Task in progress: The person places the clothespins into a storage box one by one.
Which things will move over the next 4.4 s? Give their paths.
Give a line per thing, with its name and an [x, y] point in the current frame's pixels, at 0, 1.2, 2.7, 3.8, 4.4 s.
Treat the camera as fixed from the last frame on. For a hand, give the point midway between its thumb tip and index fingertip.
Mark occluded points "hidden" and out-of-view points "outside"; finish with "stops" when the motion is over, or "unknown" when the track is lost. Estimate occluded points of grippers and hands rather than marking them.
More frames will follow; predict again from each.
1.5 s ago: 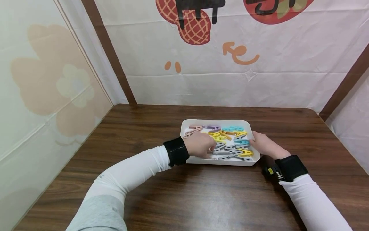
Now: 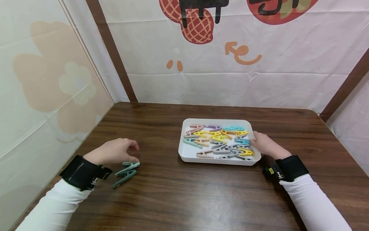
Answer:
light mint green clothespin: [129, 167] [133, 158] [194, 146] [201, 147] [203, 147]
left hand: [133, 157] [124, 161] [181, 146] [188, 149] [189, 148]

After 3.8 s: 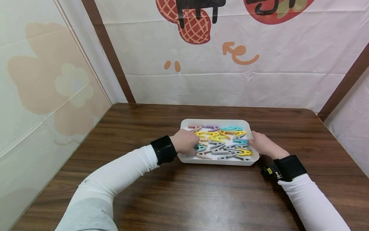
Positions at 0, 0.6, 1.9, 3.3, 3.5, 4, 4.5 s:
dark teal clothespin: hidden hidden [124, 178] [141, 156] [158, 149] [188, 140] [193, 145]
left hand: [187, 150] [187, 149] [127, 166] [132, 158] [146, 151] [176, 142] [178, 145]

